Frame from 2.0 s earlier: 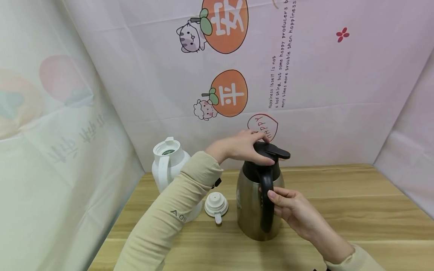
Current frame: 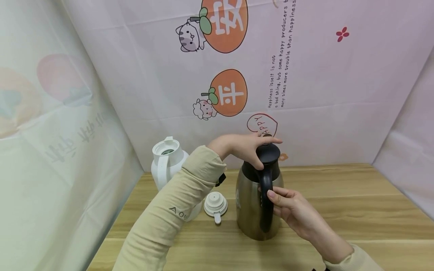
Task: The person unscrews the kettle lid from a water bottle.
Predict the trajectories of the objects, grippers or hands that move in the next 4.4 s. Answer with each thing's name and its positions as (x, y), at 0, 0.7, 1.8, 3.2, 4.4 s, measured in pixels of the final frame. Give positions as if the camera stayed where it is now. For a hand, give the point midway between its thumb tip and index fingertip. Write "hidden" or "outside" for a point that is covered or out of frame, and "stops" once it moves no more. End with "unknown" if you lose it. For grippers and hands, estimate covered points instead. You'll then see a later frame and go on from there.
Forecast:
black kettle lid with white stopper: (268, 153) (266, 144) (249, 142) (236, 146) (222, 190)
left hand: (277, 155) (279, 142) (255, 135) (237, 145) (224, 182)

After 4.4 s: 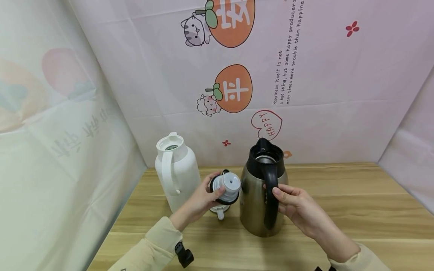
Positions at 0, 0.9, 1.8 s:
black kettle lid with white stopper: (227, 187) (229, 230) (229, 229)
left hand: (228, 179) (233, 223) (227, 229)

